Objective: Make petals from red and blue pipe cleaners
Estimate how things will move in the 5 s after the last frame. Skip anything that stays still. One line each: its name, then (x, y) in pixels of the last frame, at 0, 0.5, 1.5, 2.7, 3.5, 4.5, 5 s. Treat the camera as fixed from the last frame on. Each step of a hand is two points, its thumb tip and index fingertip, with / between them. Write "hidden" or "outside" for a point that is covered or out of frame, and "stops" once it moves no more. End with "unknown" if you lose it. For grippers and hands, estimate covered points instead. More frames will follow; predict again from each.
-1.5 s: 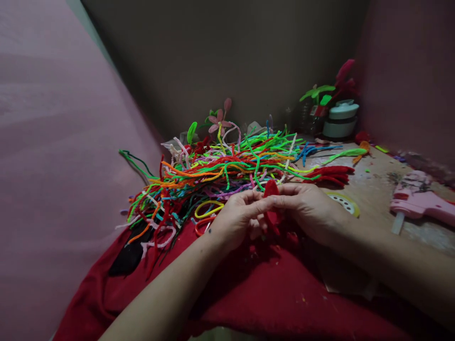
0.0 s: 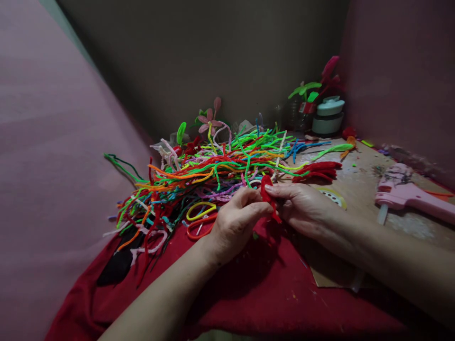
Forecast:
red pipe cleaner petal: (269, 196) (263, 196) (265, 198) (262, 192) (269, 200) (274, 200) (258, 194)
left hand: (330, 211)/(338, 211) (317, 204)/(324, 203) (329, 218)/(327, 222) (331, 206)/(333, 206) (337, 227)/(334, 222) (328, 206)/(327, 213) (316, 192)/(312, 200)
right hand: (328, 189)/(334, 189) (329, 203)/(338, 208) (331, 210)/(332, 213) (325, 188)/(331, 195) (325, 191)/(333, 200) (335, 213)/(326, 205) (325, 206)/(335, 214)

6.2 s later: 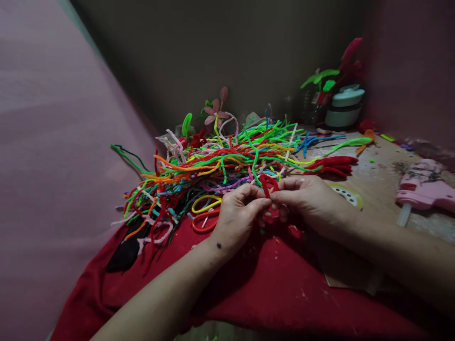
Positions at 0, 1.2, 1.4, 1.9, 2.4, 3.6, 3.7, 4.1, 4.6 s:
red pipe cleaner petal: (269, 190) (275, 190) (274, 190) (271, 199) (266, 206) (274, 226) (273, 230) (268, 239) (271, 235)
left hand: (337, 198)/(333, 201) (341, 205)/(340, 207) (339, 203)/(337, 206) (337, 192)/(335, 196) (335, 188)/(328, 199) (337, 204)/(329, 209) (334, 209)/(328, 213) (333, 219)/(327, 222) (333, 208)/(328, 211)
right hand: (334, 195)/(342, 201) (336, 183)/(340, 193) (331, 192)/(341, 202) (331, 210)/(338, 218) (339, 201)/(336, 214) (327, 218)/(335, 230) (326, 221)/(336, 233) (321, 228)/(338, 240) (325, 220)/(334, 231)

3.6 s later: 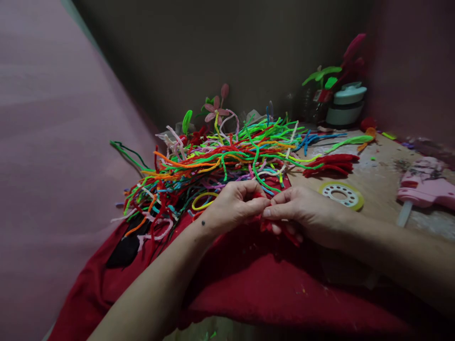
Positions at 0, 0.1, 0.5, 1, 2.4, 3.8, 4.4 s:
red pipe cleaner petal: (274, 223) (274, 226) (268, 235) (271, 232) (263, 223) (277, 205) (272, 203)
left hand: (337, 201)/(329, 206) (334, 206)/(329, 210) (334, 215)/(327, 218) (333, 205)/(329, 208) (329, 187)/(325, 193) (331, 198)/(327, 204) (333, 189)/(329, 195)
right hand: (327, 215)/(335, 227) (326, 218)/(337, 229) (322, 224)/(338, 237) (325, 217)/(335, 228) (324, 208)/(341, 223) (332, 190)/(348, 204) (331, 194)/(339, 205)

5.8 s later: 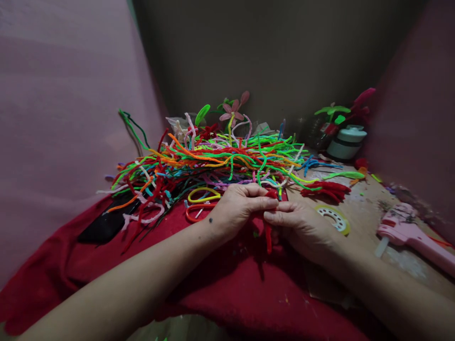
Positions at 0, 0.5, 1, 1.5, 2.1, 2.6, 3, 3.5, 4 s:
red pipe cleaner petal: (269, 210) (270, 210) (269, 215) (277, 195) (281, 191) (272, 199) (272, 199) (276, 202) (276, 203)
left hand: (349, 202)/(339, 207) (347, 207)/(339, 210) (343, 200)/(338, 210) (340, 187)/(330, 198) (347, 206)/(343, 205) (340, 203)/(336, 202) (335, 206)/(336, 202) (342, 198)/(340, 205) (336, 209)/(332, 211)
right hand: (328, 216)/(330, 223) (327, 220)/(330, 228) (327, 221)/(334, 234) (337, 202)/(347, 217) (340, 199)/(342, 202) (339, 196)/(340, 203) (337, 200)/(339, 210) (342, 199)/(346, 207) (341, 202)/(347, 208)

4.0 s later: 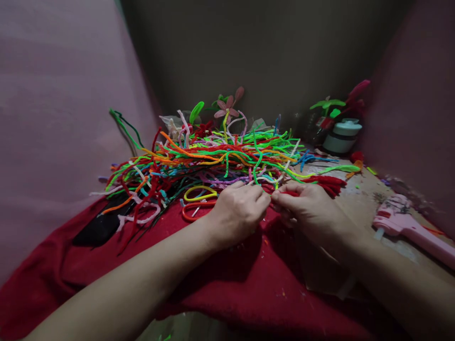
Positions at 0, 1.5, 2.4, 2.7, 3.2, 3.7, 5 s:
red pipe cleaner petal: (271, 201) (298, 155) (340, 149) (337, 149) (334, 149) hidden hidden
left hand: (332, 204)/(328, 206) (358, 174)/(355, 179) (393, 185)/(385, 185) (392, 186)/(381, 186) (389, 176)/(382, 176) (384, 175)/(378, 175) (298, 170)/(299, 169)
right hand: (336, 197)/(343, 203) (319, 240)/(329, 250) (314, 237)/(323, 240) (315, 237)/(323, 240) (316, 233)/(324, 237) (318, 232)/(327, 239) (362, 164)/(357, 183)

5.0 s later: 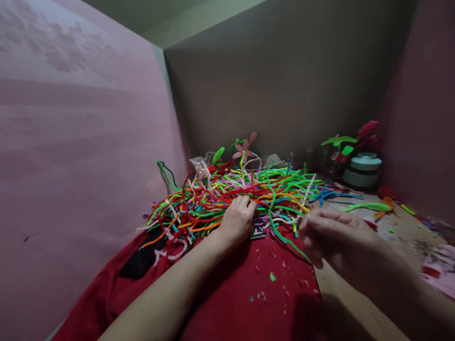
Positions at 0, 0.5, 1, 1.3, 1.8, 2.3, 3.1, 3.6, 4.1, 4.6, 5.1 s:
long red pipe cleaner: hidden (237, 200) (258, 177) (301, 131) (279, 180) (262, 225) (246, 232) (261, 216) (269, 203) (292, 216) (284, 210)
left hand: (317, 210)/(319, 209) (321, 218)/(320, 215) (315, 212)/(320, 195) (314, 213)/(320, 195) (337, 213)/(336, 196) (315, 193)/(318, 198) (272, 176)/(273, 176) (301, 185)/(307, 182) (320, 197)/(318, 199) (358, 234)/(355, 238) (358, 237)/(360, 236)
right hand: (371, 221)/(370, 238) (319, 184)/(311, 181) (321, 164)/(319, 166) (360, 122)/(351, 126) (342, 175)/(337, 174) (332, 238)/(327, 242) (340, 260)/(343, 278) (359, 245)/(358, 256) (366, 237)/(353, 217) (360, 227)/(356, 231) (349, 240)/(351, 257)

